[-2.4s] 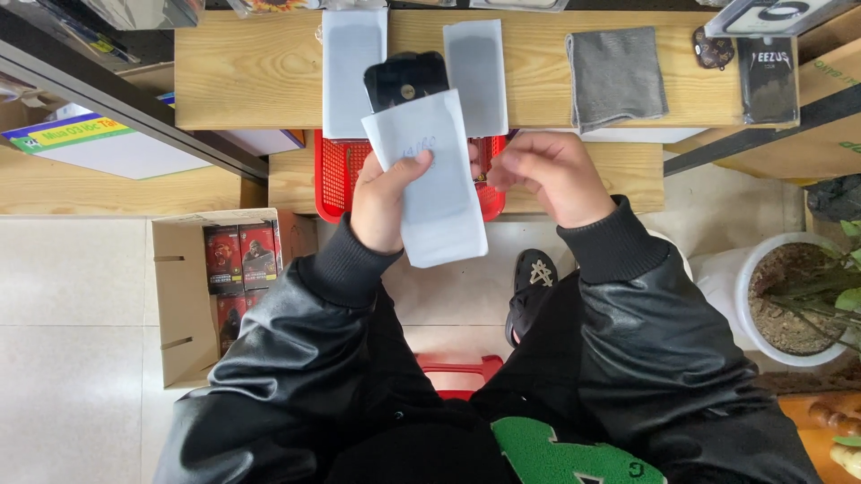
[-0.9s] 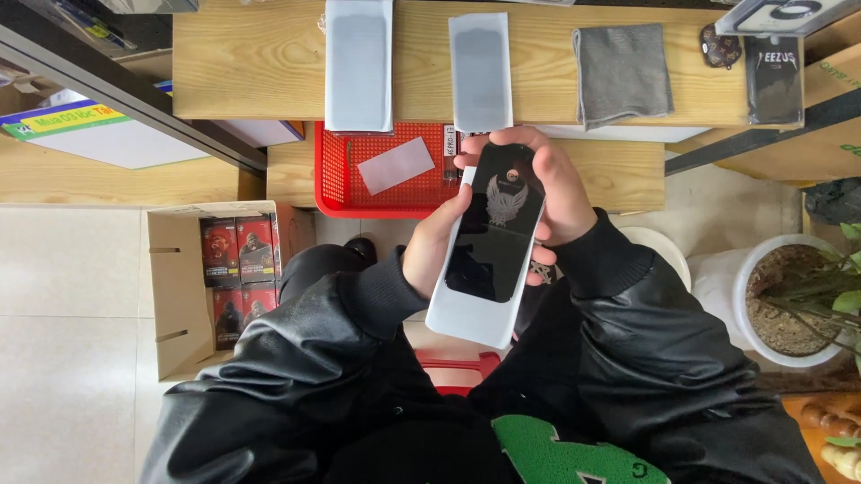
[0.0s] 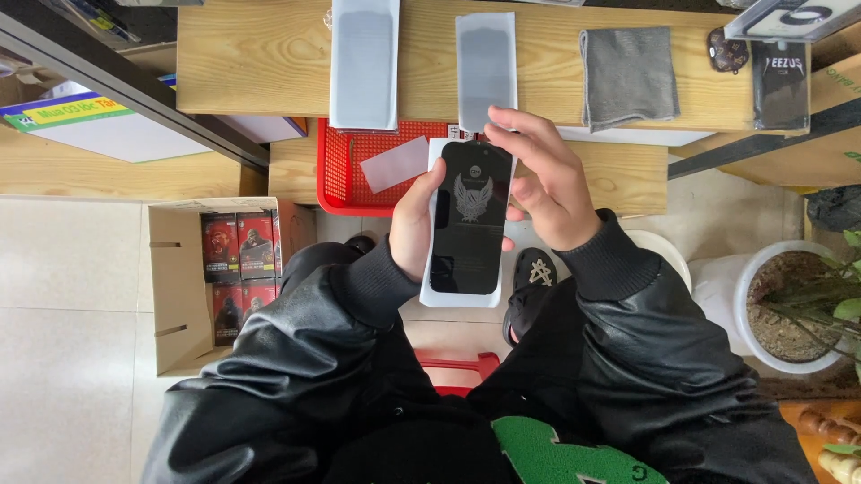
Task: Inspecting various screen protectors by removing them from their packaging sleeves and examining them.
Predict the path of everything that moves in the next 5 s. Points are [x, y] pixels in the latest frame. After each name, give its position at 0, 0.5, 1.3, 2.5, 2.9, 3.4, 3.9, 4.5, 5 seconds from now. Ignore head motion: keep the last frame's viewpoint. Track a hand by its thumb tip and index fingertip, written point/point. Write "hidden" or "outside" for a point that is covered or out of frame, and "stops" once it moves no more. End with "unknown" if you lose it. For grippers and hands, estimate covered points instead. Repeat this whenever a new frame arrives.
black glass screen protector: [471, 218] [455, 206] [424, 182] [429, 184] [444, 203] [461, 222] [428, 183] [450, 209] [467, 232]
white sleeve with handwriting: [451, 297] [426, 281] [398, 257] [389, 124] [417, 281] [419, 292] [386, 123] [423, 289] [447, 172]
left hand: [436, 151]/[496, 164] [420, 142]/[472, 129] [379, 123]/[442, 98] [380, 127]/[450, 109] [406, 144]/[476, 130] [436, 158]/[500, 166] [378, 126]/[454, 126] [416, 148]/[480, 135] [454, 171]/[501, 173]
right hand: [510, 188]/[482, 134] [484, 227]/[453, 159] [445, 302]/[403, 250] [437, 318]/[395, 265] [455, 271]/[412, 215] [499, 213]/[469, 142] [437, 319]/[393, 262] [460, 263]/[418, 198] [487, 232]/[461, 156]

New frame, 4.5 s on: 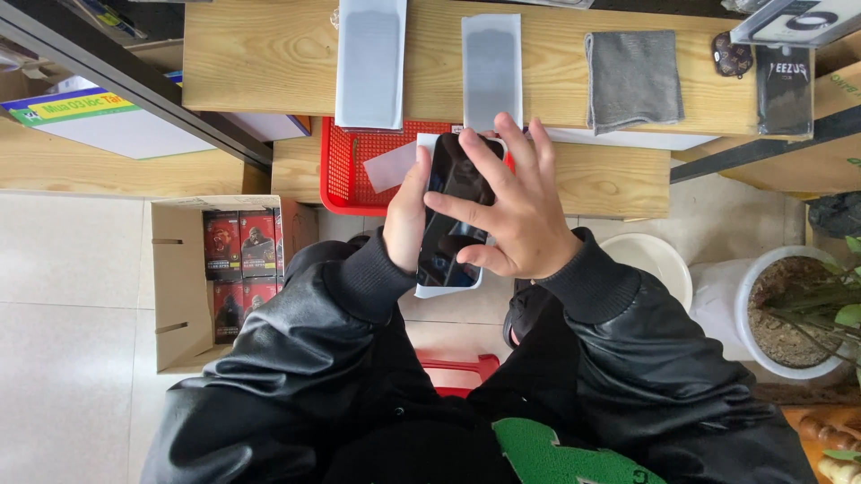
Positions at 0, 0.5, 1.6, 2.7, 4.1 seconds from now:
black glass screen protector: [456, 208] [472, 232] [458, 207] [374, 145] [386, 155]
white sleeve with handwriting: [428, 288] [453, 171] hidden [417, 208] [413, 231]
left hand: [423, 146]/[487, 135] [460, 170]/[507, 173] [420, 140]/[473, 152] [305, 105]/[380, 85] [317, 111]/[363, 75]
right hand: [466, 262]/[424, 197] [493, 231]/[469, 155] [504, 214]/[500, 116] [477, 286]/[431, 216] [491, 284]/[447, 211]

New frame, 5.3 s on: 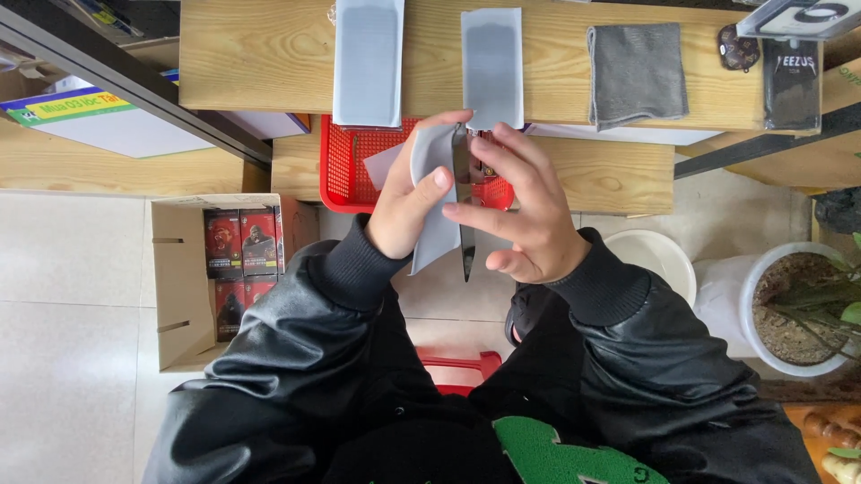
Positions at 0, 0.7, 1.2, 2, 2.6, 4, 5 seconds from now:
black glass screen protector: [463, 199] [474, 201] [486, 192] [532, 183] stops
white sleeve with handwriting: [433, 199] [459, 177] [468, 172] [433, 170] [438, 166] stops
left hand: [447, 173]/[467, 118] [509, 232]/[485, 120] [517, 220]/[476, 114] [452, 165]/[447, 99] [458, 162]/[455, 106] stops
right hand: [501, 265]/[445, 209] [510, 219]/[490, 144] [487, 195]/[491, 126] [597, 137]/[507, 106] [593, 138]/[510, 105] [606, 129]/[519, 100] [600, 142]/[517, 102]

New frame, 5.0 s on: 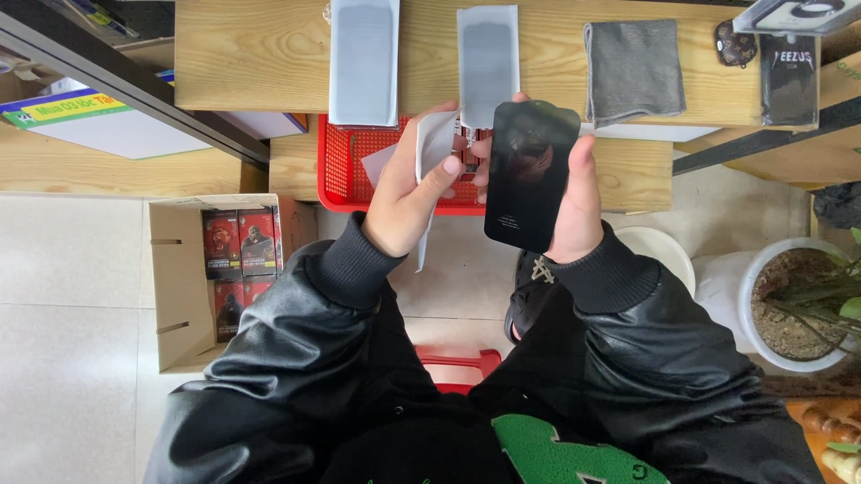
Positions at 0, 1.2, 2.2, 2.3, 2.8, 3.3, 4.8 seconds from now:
black glass screen protector: [531, 176] [575, 146] [572, 139] [568, 141] [554, 148] [480, 162] hidden
white sleeve with handwriting: [433, 159] [468, 160] [468, 167] [468, 170] [474, 172] [466, 174] [452, 193]
left hand: [453, 156]/[452, 106] [455, 158]/[446, 180] [456, 169]/[467, 158] [460, 167]/[466, 158] [466, 174]/[473, 158] [475, 179]/[475, 174] [458, 145]/[452, 150]
right hand: [594, 138]/[512, 99] [627, 150]/[659, 74] [642, 124]/[625, 93] [633, 127]/[624, 95] [585, 160]/[607, 107] [484, 179]/[486, 140] [459, 207]/[453, 180]

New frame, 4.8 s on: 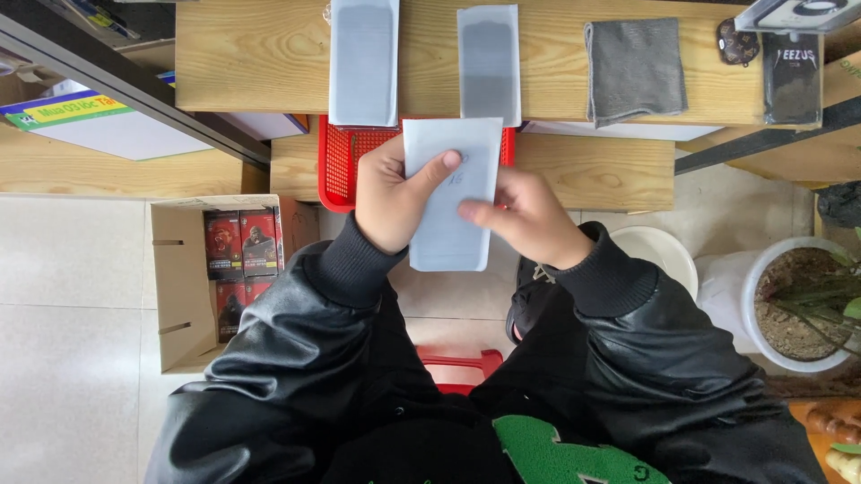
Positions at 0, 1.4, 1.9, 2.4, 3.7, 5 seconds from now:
white sleeve with handwriting: [452, 194] [475, 218] [521, 181] [467, 230] [441, 187] [350, 65]
left hand: [458, 146]/[453, 151] [484, 174]/[474, 180] [492, 269]/[499, 236] [472, 172]/[470, 197] [373, 119]/[407, 130] [356, 88]/[308, 48]
right hand: [459, 208]/[453, 181] [506, 162]/[501, 197] [565, 121]/[545, 132] [490, 172]/[504, 211] [446, 216]/[431, 216] [461, 194]/[465, 214]

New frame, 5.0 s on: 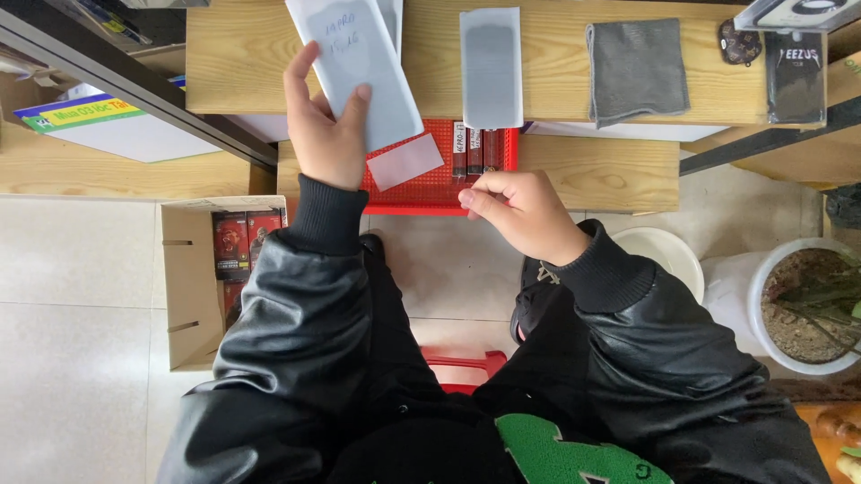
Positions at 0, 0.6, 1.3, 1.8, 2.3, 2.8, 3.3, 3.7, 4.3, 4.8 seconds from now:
white sleeve with handwriting: [355, 67] [357, 47] [368, 32] [370, 41] [368, 58] stops
plain white sleeve: [491, 69] [491, 69] [491, 69] [491, 69] [459, 87] [453, 133] [469, 153] [468, 151] [449, 165] [510, 270]
black glass screen protector: hidden hidden hidden hidden hidden hidden hidden [468, 63] [439, 59] [539, 175]
left hand: [361, 90]/[315, 51] [386, 82]/[364, 55] [408, 76]/[371, 53] [410, 75]/[371, 52] [425, 66]/[383, 31] [420, 88]/[512, 117] [406, 99]/[517, 141] [434, 102]/[522, 132] [409, 116]/[490, 138] [511, 223]/[554, 238]
right hand: [464, 194]/[468, 213] [457, 208]/[456, 214] [478, 164]/[481, 178] [501, 109]/[497, 137] [482, 144]/[484, 159] [454, 201]/[442, 182] [454, 210]/[453, 225] [463, 196]/[460, 199] [489, 187]/[492, 192] [565, 186]/[500, 137]

